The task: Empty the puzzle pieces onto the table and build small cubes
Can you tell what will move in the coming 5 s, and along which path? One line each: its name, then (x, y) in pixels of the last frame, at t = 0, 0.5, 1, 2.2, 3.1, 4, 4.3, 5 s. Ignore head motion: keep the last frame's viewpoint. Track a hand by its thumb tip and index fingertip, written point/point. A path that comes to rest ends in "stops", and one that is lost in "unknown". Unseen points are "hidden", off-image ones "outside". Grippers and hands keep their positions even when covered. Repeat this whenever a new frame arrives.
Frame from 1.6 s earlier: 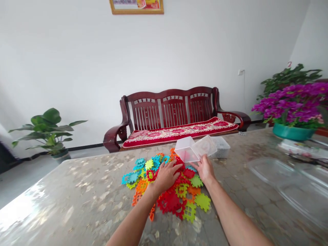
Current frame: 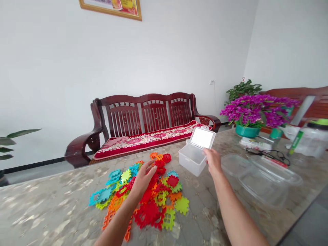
clear plastic box with hinged lid: (187, 157) (205, 160) stops
clear plastic box with hinged lid: (195, 148) (195, 148) (190, 145) (146, 173) (137, 174) (133, 179) (133, 178) (135, 175)
pile of colorful puzzle pieces: (146, 193) (143, 192) (143, 199) stops
left hand: (156, 165)/(156, 161) (133, 181)/(136, 176) (131, 185)/(136, 181) (146, 186)/(133, 168) (135, 183)/(123, 170) (130, 184)/(122, 164) (131, 181)/(123, 163) (137, 186)/(122, 161)

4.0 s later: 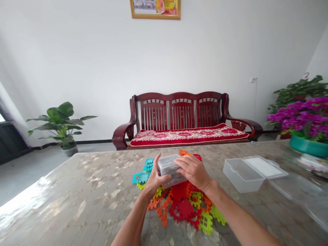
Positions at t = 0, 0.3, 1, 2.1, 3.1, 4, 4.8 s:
clear plastic box with hinged lid: (172, 170) (171, 169) (174, 167) (173, 162) (182, 155) (185, 145) (217, 139)
left hand: (170, 174)/(160, 155) (169, 172)/(160, 154) (174, 178)/(161, 152) (170, 174)/(156, 154) (170, 167)/(171, 146) (174, 159)/(169, 137) (166, 161)/(162, 152)
right hand: (178, 170)/(173, 161) (176, 165)/(169, 161) (186, 158)/(182, 158) (191, 148)/(187, 143) (198, 149)/(197, 145) (199, 144)/(198, 143) (226, 138)/(225, 139)

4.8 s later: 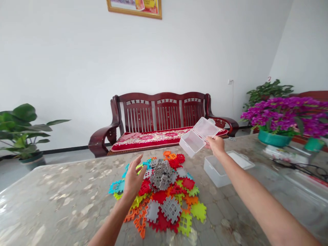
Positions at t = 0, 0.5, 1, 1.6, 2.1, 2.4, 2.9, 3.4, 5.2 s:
clear plastic box with hinged lid: (224, 169) (224, 169) (224, 169) (222, 162) (227, 156) (234, 157) stops
clear plastic box with hinged lid: (198, 138) (209, 147) (210, 150) (208, 147) (208, 147) (208, 147) (209, 145) (218, 145) (218, 146)
large clear plastic tub: (301, 195) (301, 195) (301, 195) (301, 195) (301, 195) (301, 195) (301, 195) (301, 195) (301, 169)
left hand: (146, 165)/(143, 156) (138, 176)/(138, 169) (138, 177)/(140, 171) (139, 177)/(140, 173) stops
right hand: (205, 137)/(205, 137) (215, 144)/(217, 143) (219, 153)/(222, 151) (211, 164)/(207, 160) (220, 161)/(215, 157) (220, 157)/(217, 152) (202, 150)/(203, 152) (214, 149)/(213, 151) (294, 170)/(289, 165)

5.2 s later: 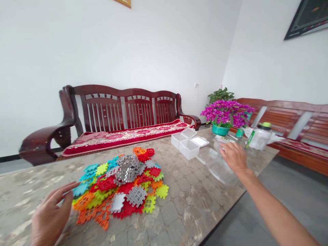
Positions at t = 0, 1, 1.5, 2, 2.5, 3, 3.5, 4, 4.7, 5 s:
large clear plastic tub: (225, 148) (209, 153) stops
right hand: (222, 148)/(221, 146) (202, 153)/(202, 150) (217, 174)/(217, 162) (190, 178)/(192, 163) (134, 171)/(141, 149) (126, 176)/(124, 166) (136, 154)/(136, 153) (147, 156)/(151, 156) (133, 172)/(134, 166) (131, 169)/(131, 168)

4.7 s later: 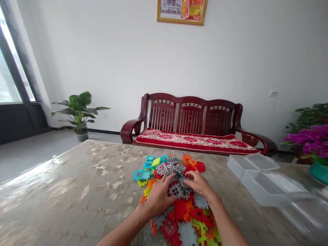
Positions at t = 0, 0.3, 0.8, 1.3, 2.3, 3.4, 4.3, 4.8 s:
pile of colorful puzzle pieces: (178, 196) (178, 195) (178, 196) (171, 192) (181, 202) (179, 201) (176, 198) (174, 189)
left hand: (173, 198)/(175, 175) (175, 193)/(179, 177) (158, 181)/(156, 166) (162, 185)/(162, 164) (166, 186)/(169, 175) (172, 195)/(179, 187) outside/(201, 236) (184, 213)/(189, 213)
right hand: (184, 181)/(185, 175) (185, 178)/(184, 176) (179, 168)/(181, 153) (168, 165)/(168, 156) (190, 168)/(186, 158) (191, 185)/(187, 174) outside/(205, 200) (199, 212)/(196, 190)

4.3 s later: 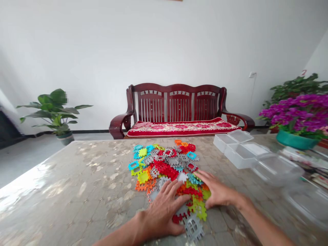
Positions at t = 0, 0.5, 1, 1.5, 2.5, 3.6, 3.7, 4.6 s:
pile of colorful puzzle pieces: (170, 176) (168, 170) (166, 171) (164, 170) (166, 172) (166, 173) (166, 174) (164, 170)
left hand: (184, 235)/(191, 199) (177, 186)/(181, 185) (163, 163)/(169, 152) outside/(202, 215) (158, 171)/(158, 157) (141, 160)/(148, 152) (140, 155)/(144, 148) (203, 203)/(201, 184)
right hand: (207, 208)/(194, 173) (189, 183)/(186, 167) (185, 157)/(184, 147) (213, 204)/(203, 186) (182, 149)/(182, 139) (178, 135)/(175, 133) (176, 135)/(175, 134) (186, 146)/(183, 147)

